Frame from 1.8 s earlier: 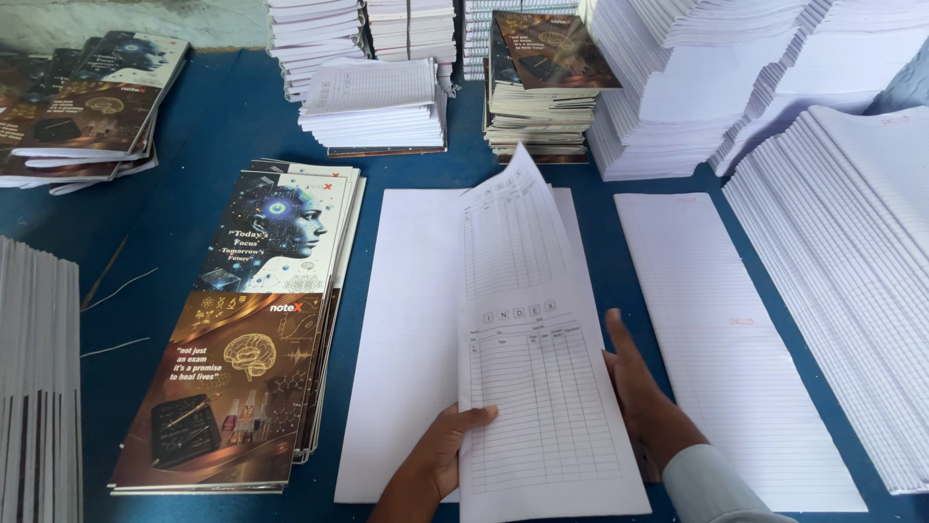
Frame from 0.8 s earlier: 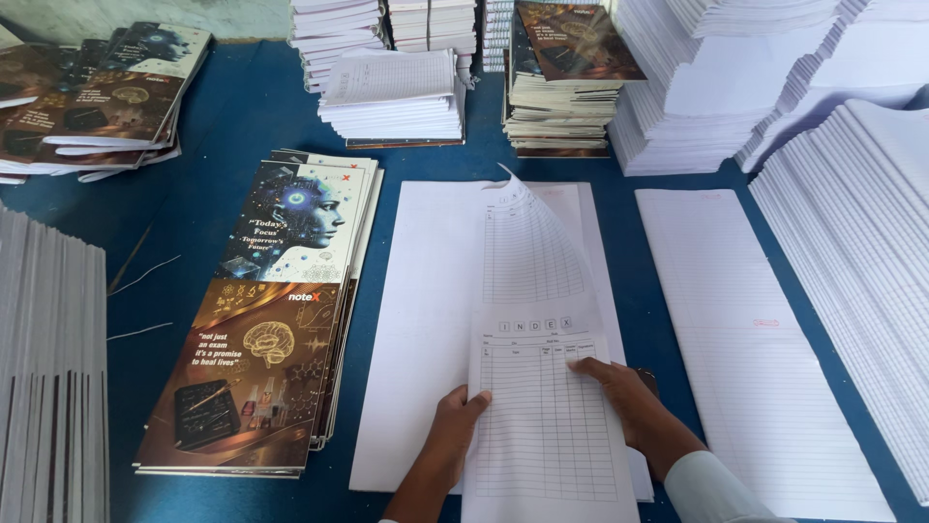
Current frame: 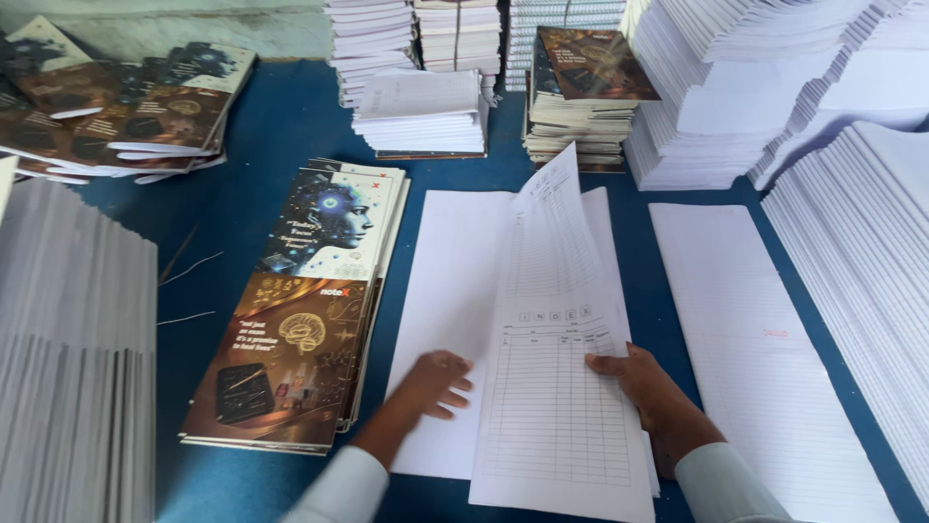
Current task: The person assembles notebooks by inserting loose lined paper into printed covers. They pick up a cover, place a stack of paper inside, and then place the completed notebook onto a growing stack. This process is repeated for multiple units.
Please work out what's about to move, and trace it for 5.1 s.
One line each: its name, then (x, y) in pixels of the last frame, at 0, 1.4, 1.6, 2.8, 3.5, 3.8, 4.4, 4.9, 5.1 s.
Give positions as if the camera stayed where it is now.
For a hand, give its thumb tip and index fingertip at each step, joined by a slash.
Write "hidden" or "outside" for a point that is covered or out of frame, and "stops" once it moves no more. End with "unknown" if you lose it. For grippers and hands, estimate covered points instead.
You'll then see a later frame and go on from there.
paper bundle with index page: (557, 349) (550, 347) (552, 346) (618, 321) (581, 340) (579, 393) (585, 362) (572, 306) (572, 303)
printed notebook cover: (299, 299) (323, 301) (330, 297) (454, 314) (496, 327) (515, 339) (506, 331) (490, 293) (488, 291)
left hand: (469, 365)/(466, 371) (361, 357)/(358, 359) (367, 351)/(363, 352) (483, 381)/(475, 389) (523, 413)/(513, 418) (539, 435)/(528, 439) (441, 342)/(445, 336) (410, 309)/(426, 305) (409, 307)/(425, 303)
right hand: (587, 356)/(593, 354) (581, 358)/(588, 357) (580, 358)/(589, 357) (642, 336)/(649, 331) (591, 353)/(593, 350) (574, 369)/(571, 367) (565, 361)/(561, 362) (550, 354)/(539, 353) (550, 356)/(539, 356)

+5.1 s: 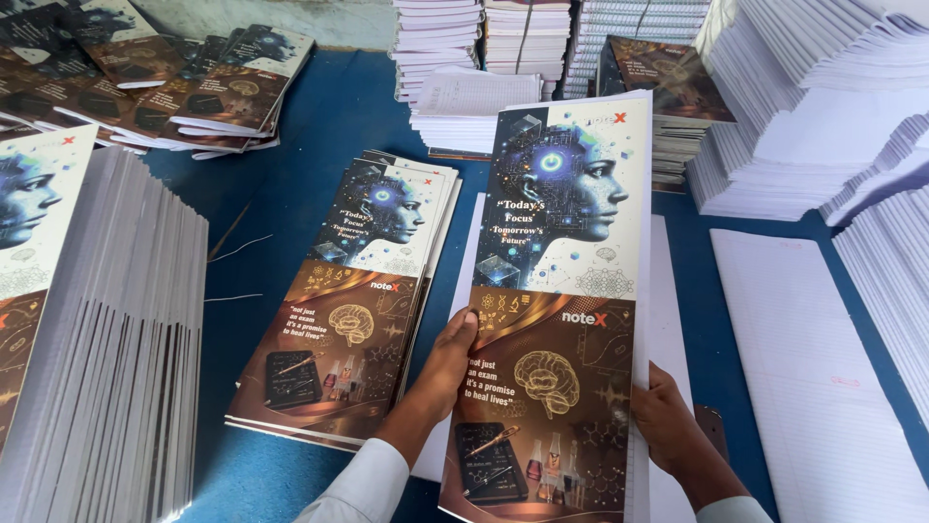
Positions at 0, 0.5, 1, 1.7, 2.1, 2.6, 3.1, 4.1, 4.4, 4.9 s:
printed notebook cover: (552, 305) (555, 302) (562, 298) (561, 299) (560, 306) (542, 343) (537, 356) (555, 357) (558, 355) (540, 341)
left hand: (470, 313)/(482, 309) (472, 311)/(484, 307) (479, 312)/(494, 307) (491, 318)/(502, 315) (506, 331)/(502, 312) (496, 354)/(497, 338) (492, 367)/(491, 355) (520, 428)/(505, 380) (521, 420)/(503, 373) (493, 383)/(486, 349)
right hand: (610, 379)/(597, 377) (612, 378)/(598, 375) (613, 383)/(600, 380) (637, 371)/(608, 376) (619, 374)/(602, 367) (614, 353)/(604, 353) (582, 389)/(584, 380) (590, 404)/(613, 376) (590, 404)/(595, 395) (578, 382)/(580, 370)

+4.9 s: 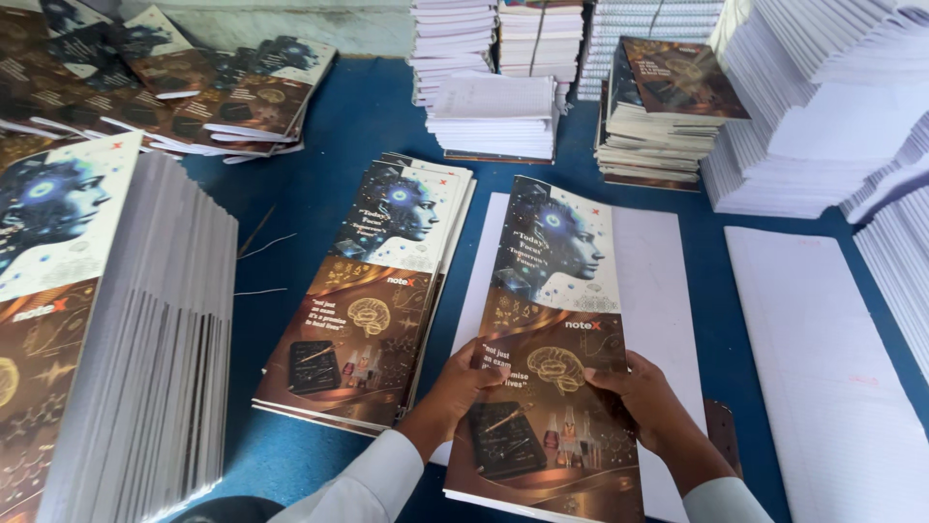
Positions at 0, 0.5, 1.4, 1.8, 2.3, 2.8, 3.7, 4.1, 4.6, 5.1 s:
printed notebook cover: (552, 331) (453, 291) outside outside outside (11, 343) (27, 343) (31, 345) (39, 323) (39, 323)
left hand: (507, 372)/(500, 339) (381, 353)/(365, 312) outside outside outside outside outside outside (178, 274)/(154, 233) (412, 322)/(401, 299)
right hand: (590, 370)/(592, 360) (596, 339)/(578, 352) (573, 366)/(592, 390) (575, 381)/(594, 394) (575, 381)/(595, 396) (575, 382)/(595, 400) (572, 396)/(592, 404) (570, 397)/(588, 404) (568, 411)/(583, 389) (582, 419)/(594, 383)

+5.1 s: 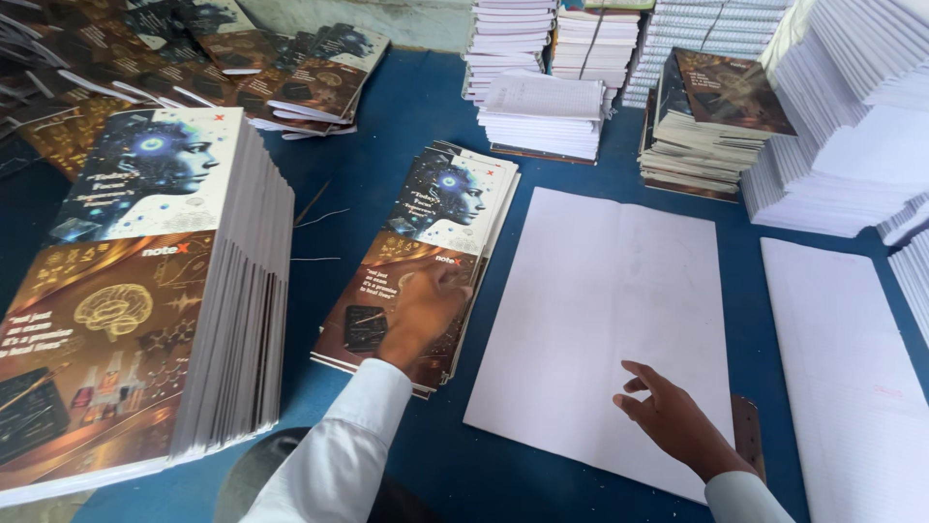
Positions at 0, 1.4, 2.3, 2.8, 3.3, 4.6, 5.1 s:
left hand: (467, 291)/(456, 270) (503, 368)/(495, 353) (540, 372)/(525, 360) (548, 373)/(525, 356) (545, 374)/(526, 356) (517, 369)/(502, 364) (519, 364)/(509, 368)
right hand: (617, 398)/(629, 367) (605, 416)/(615, 386) (566, 403)/(566, 415) (576, 373)/(562, 411) (569, 384)/(562, 412) (594, 374)/(592, 378) (670, 377)/(673, 372)

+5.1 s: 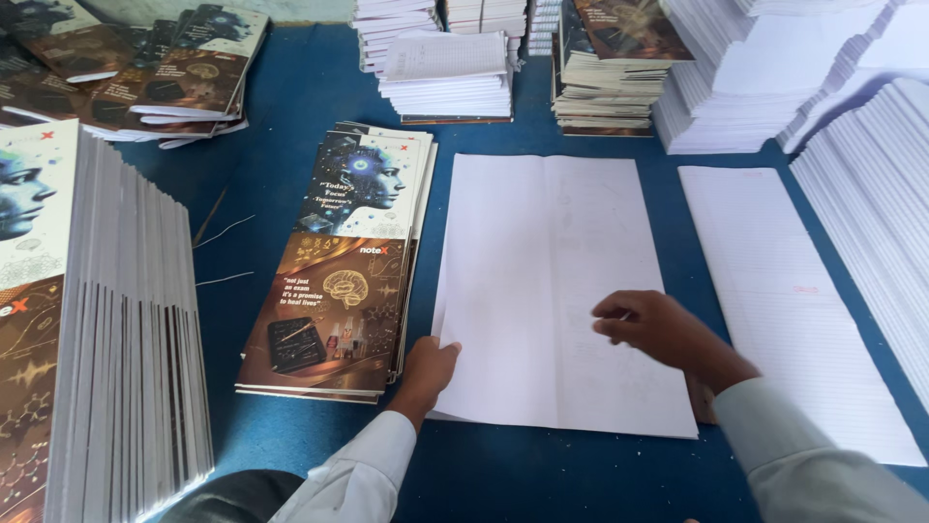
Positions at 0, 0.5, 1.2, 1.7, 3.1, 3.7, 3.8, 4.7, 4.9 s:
large white creased sheet: (552, 283) (556, 281) (548, 286) (549, 287) (554, 282) (555, 284) (555, 286) (533, 292) (517, 293)
folded lined paper bundle: (777, 298) (777, 298) (777, 298) (769, 293) (753, 318) (758, 319) (753, 316) (660, 264) (628, 272)
left hand: (456, 344)/(447, 349) (459, 344)/(453, 355) (451, 348)/(448, 360) (451, 349)/(448, 360) (451, 345)/(440, 340) (445, 356)/(427, 325) (443, 358)/(429, 328) (435, 358)/(430, 342) (436, 357)/(430, 339)
right hand: (598, 325)/(601, 320) (722, 350)/(740, 341) (740, 373)/(767, 352) (734, 375)/(763, 359) (768, 345)/(835, 365) (791, 342)/(813, 355) (790, 330)/(804, 342) (697, 264)/(700, 247) (665, 266)/(668, 249)

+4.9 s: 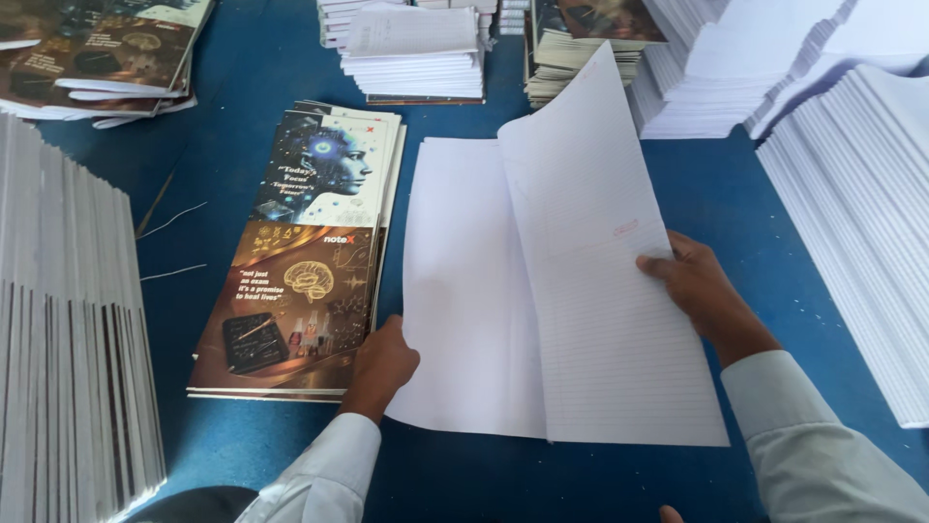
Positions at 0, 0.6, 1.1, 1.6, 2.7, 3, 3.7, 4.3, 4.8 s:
folded lined paper bundle: (602, 261) (616, 261) (636, 240) (625, 232) (636, 223) (633, 229) (624, 268) (618, 270) (609, 268)
left hand: (407, 350)/(401, 332) (521, 412)/(536, 380) (564, 435)/(568, 378) (579, 447)/(588, 393) (579, 446)/(578, 421) (563, 397)/(555, 368) (576, 374)/(564, 328) (560, 351)/(546, 316) (581, 372)/(568, 351)
right hand: (640, 256)/(643, 238) (655, 253)/(661, 239) (675, 233)/(676, 216) (661, 233)/(664, 209) (664, 221)/(664, 192) (664, 228)/(660, 198) (654, 256)/(660, 238) (641, 256)/(648, 232) (639, 259)/(643, 238)

